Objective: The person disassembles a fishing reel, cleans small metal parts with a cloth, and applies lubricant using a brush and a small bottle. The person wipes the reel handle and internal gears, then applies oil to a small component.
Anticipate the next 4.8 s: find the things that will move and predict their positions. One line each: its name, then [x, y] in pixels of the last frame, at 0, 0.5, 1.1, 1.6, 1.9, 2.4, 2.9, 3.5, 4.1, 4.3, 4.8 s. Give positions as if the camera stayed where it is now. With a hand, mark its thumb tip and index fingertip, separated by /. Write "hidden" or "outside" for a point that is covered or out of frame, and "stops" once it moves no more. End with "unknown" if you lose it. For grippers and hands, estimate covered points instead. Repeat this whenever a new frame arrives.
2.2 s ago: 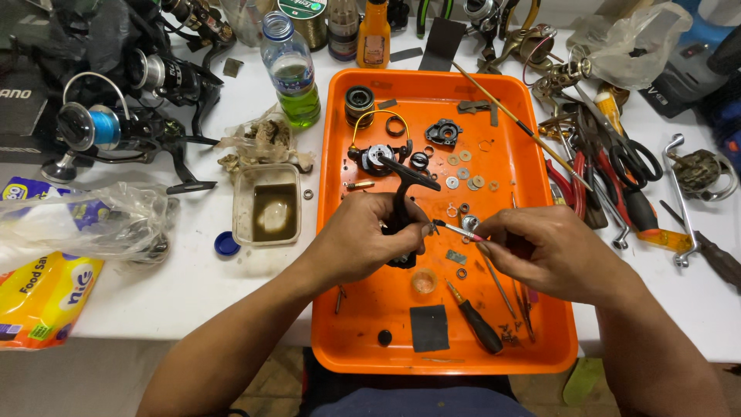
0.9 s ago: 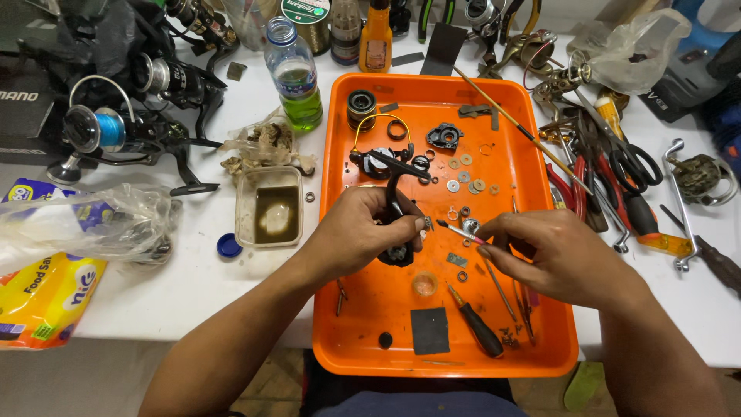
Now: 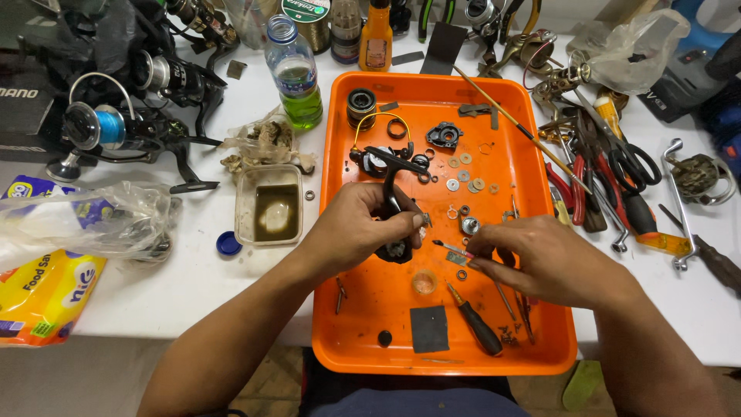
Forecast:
black fishing reel body: [395, 229] [397, 232] [405, 234] [410, 237] [410, 239] [420, 233] [428, 231] stops
small pink-handled brush: [475, 258] [464, 282] stops
small silver metal slider block: [424, 220] [427, 223] [436, 228] [442, 227] [442, 228] [465, 226] [449, 240] [446, 241] stops
left hand: [423, 218]/[417, 232] [423, 225]/[425, 225] [430, 231]/[432, 231] [437, 230]/[438, 231] [439, 230]/[438, 231] [437, 222]/[444, 222] [431, 254]/[454, 213] [435, 245]/[453, 212] [438, 244]/[458, 217] [437, 245]/[457, 219] [430, 240]/[450, 221]
right hand: [473, 267]/[472, 258] [467, 290]/[455, 273] [457, 246]/[460, 241] [450, 229]/[452, 229] [451, 229]/[451, 231] [469, 224]/[466, 223] [461, 242]/[460, 242] [455, 243]/[453, 245] stops

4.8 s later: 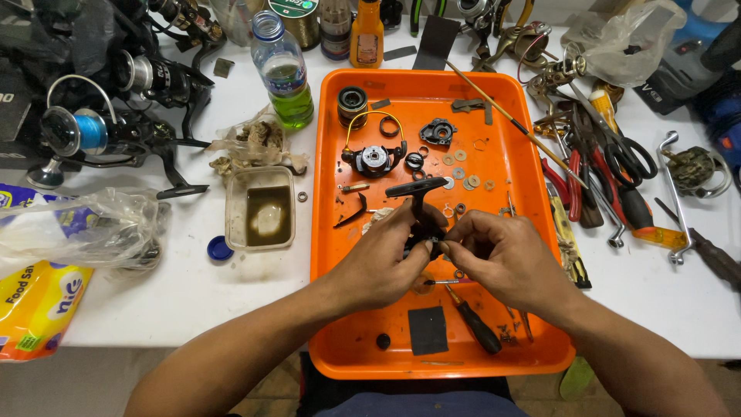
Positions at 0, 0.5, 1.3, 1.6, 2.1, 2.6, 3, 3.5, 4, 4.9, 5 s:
black fishing reel body: [425, 232] [424, 232] [427, 233] [427, 233] [388, 209] [355, 185] [336, 175] [329, 182] [329, 182] [315, 175] [317, 175]
small silver metal slider block: [439, 246] [439, 247] [441, 247] [441, 247] [404, 216] [370, 189] [352, 178] [344, 183] [345, 185] [331, 176] [333, 176]
crumpled stained tissue: [376, 220] [376, 220] [376, 220] [376, 220] [376, 220] [376, 220] [379, 225] [390, 239] [364, 244] stops
left hand: [426, 243]/[445, 222] [427, 245]/[447, 223] [431, 247]/[450, 227] [435, 253]/[453, 231] [386, 174]/[407, 179] [340, 146]/[372, 140] [320, 135]/[352, 129] [314, 147]/[350, 134] [312, 144]/[351, 133] [289, 138]/[329, 124] [290, 136]/[329, 123]
right hand: [449, 249]/[448, 252] [448, 247]/[453, 246] [446, 244]/[448, 232] [447, 245]/[447, 233] [506, 183]/[501, 199] [491, 184]/[484, 171] [408, 236]/[397, 213] [426, 238]/[428, 233] [376, 210]/[378, 215] [379, 215]/[387, 211] [374, 228]/[380, 221]

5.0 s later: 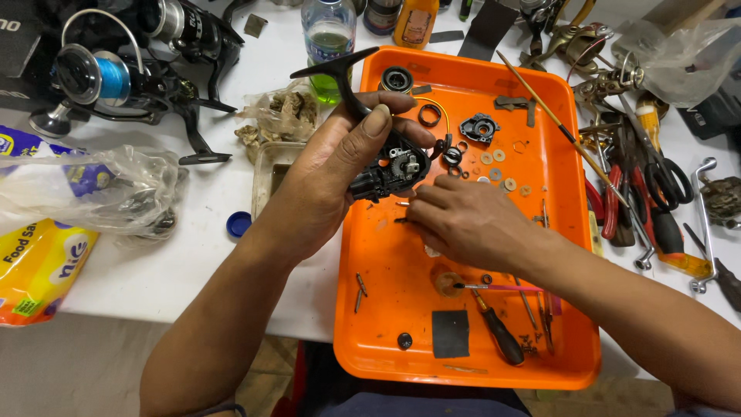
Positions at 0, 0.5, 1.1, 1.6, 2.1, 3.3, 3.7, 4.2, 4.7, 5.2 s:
black fishing reel body: [391, 163] [387, 162] [387, 161] [424, 193] [453, 222] [460, 238] [460, 242] [459, 236] [458, 227] [456, 231]
black-handled screwdriver: [499, 331] [499, 331] [499, 331] [499, 331] [499, 331] [499, 331] [499, 331] [499, 331] [499, 331] [519, 347]
small silver metal slider block: [410, 167] [406, 164] [405, 164] [441, 199] hidden hidden hidden hidden hidden hidden
tiny metal screw: hidden hidden hidden [458, 191] [488, 219] [498, 227] [499, 240] [498, 251] [494, 240] [493, 244]
left hand: [376, 116]/[409, 105] [377, 115]/[409, 103] [379, 116]/[408, 103] [433, 154]/[451, 144] [487, 230]/[484, 224] [495, 244]/[498, 240] [496, 248]/[499, 246] [495, 252]/[499, 240] [488, 238]/[491, 240] [491, 240]/[486, 251]
right hand: [413, 222]/[420, 216] [400, 173]/[394, 162] [365, 164]/[362, 161] [466, 190]/[473, 195] [501, 227]/[503, 211] [509, 230]/[505, 226] [504, 239]/[508, 231] [498, 252]/[507, 249] [513, 305]/[526, 284] [511, 355]/[528, 346]

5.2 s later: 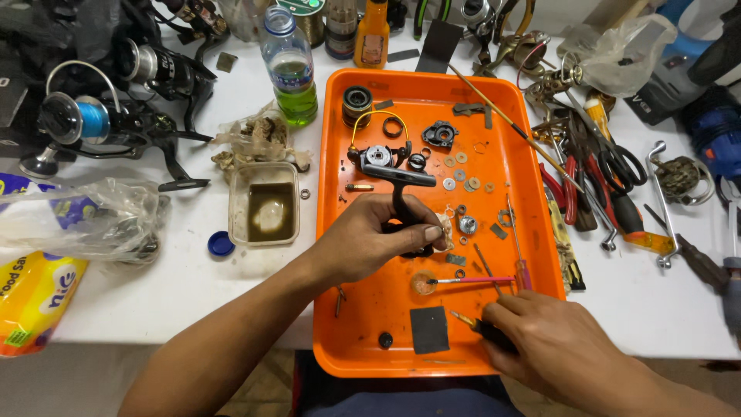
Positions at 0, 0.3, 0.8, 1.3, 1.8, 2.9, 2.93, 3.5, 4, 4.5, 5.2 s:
black fishing reel body: [408, 225] [407, 229] [403, 233] [405, 236] [406, 244] [419, 227] [419, 227] [420, 227] [420, 229] stops
black-handled screwdriver: [491, 334] [515, 256] [493, 253] [494, 252] [493, 260] [484, 251] [485, 251] [481, 253] stops
tiny metal screw: [441, 233] [440, 239] [435, 247] [438, 251] [432, 257] hidden hidden hidden hidden hidden hidden
left hand: [438, 229]/[436, 240] [435, 236]/[437, 242] [431, 246]/[430, 257] [434, 252]/[429, 263] [429, 260]/[430, 274] [412, 252]/[449, 210] [417, 252]/[451, 209] [432, 256]/[453, 209] [435, 260]/[452, 209] [436, 263]/[458, 212] [435, 262]/[455, 225]
right hand: [486, 343]/[500, 333] [512, 272]/[486, 229] [481, 253]/[460, 240] [479, 255]/[458, 243] [470, 272]/[444, 259] [462, 252]/[443, 229] [462, 251]/[442, 228] [461, 254]/[440, 229] [456, 258]/[452, 225] [455, 249]/[452, 226] [456, 260]/[458, 229]

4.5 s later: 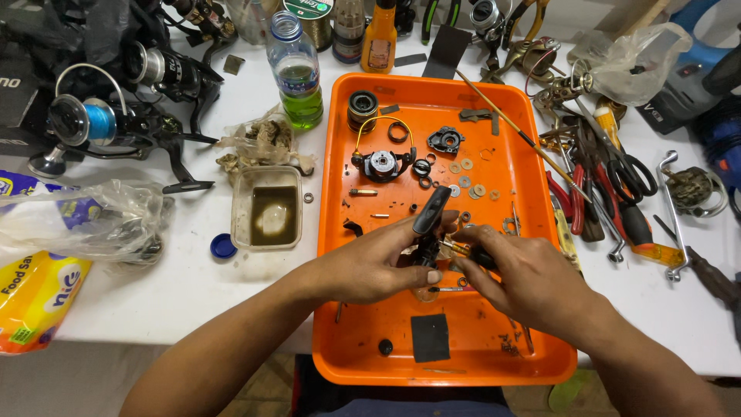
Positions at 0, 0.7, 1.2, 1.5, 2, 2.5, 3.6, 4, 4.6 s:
black-handled screwdriver: [479, 256] [482, 260] [482, 255] [481, 250] [480, 247] [488, 253] [484, 249] [480, 248] [469, 243]
left hand: [439, 274]/[463, 222] [439, 274]/[459, 236] [444, 274]/[457, 232] [445, 278]/[459, 230] [441, 273]/[457, 230] [441, 276]/[460, 231] [443, 272]/[462, 206] [441, 273]/[463, 213] [445, 273]/[466, 201]
right hand: [460, 260]/[457, 236] [461, 271]/[463, 239] [457, 261]/[460, 233] [463, 252]/[467, 242] [467, 253]/[472, 241] [471, 260]/[478, 242] [467, 241]/[467, 256] [466, 250]/[465, 243] [462, 248]/[464, 238]

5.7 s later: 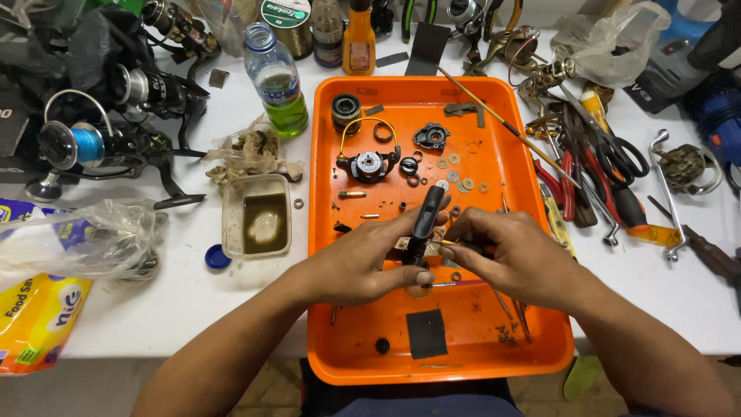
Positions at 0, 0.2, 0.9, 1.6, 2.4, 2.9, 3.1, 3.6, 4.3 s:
black fishing reel body: [417, 243] [404, 212] [394, 218] [385, 218] [383, 220] [386, 222] [387, 223] [394, 215] [405, 225]
small pink-handled brush: [464, 283] [464, 283] [461, 283] [465, 277] [451, 275] [445, 272] [444, 268] [504, 252] [482, 258]
black-handled screwdriver: [475, 248] [488, 242] [445, 344] stops
left hand: [428, 273]/[445, 209] [411, 240]/[422, 183] [381, 197]/[413, 182] [372, 182]/[409, 183] [374, 180]/[408, 188] [376, 183]/[411, 188] [376, 184]/[411, 188] [379, 187]/[407, 176] [390, 203]/[419, 192]
right hand: [450, 249]/[450, 244] [466, 243]/[461, 235] [459, 293]/[466, 280] [476, 292]/[465, 274] [440, 286]/[430, 282] [435, 285]/[427, 280] [436, 286]/[426, 278] [489, 256]/[486, 245] [464, 262]/[465, 244]

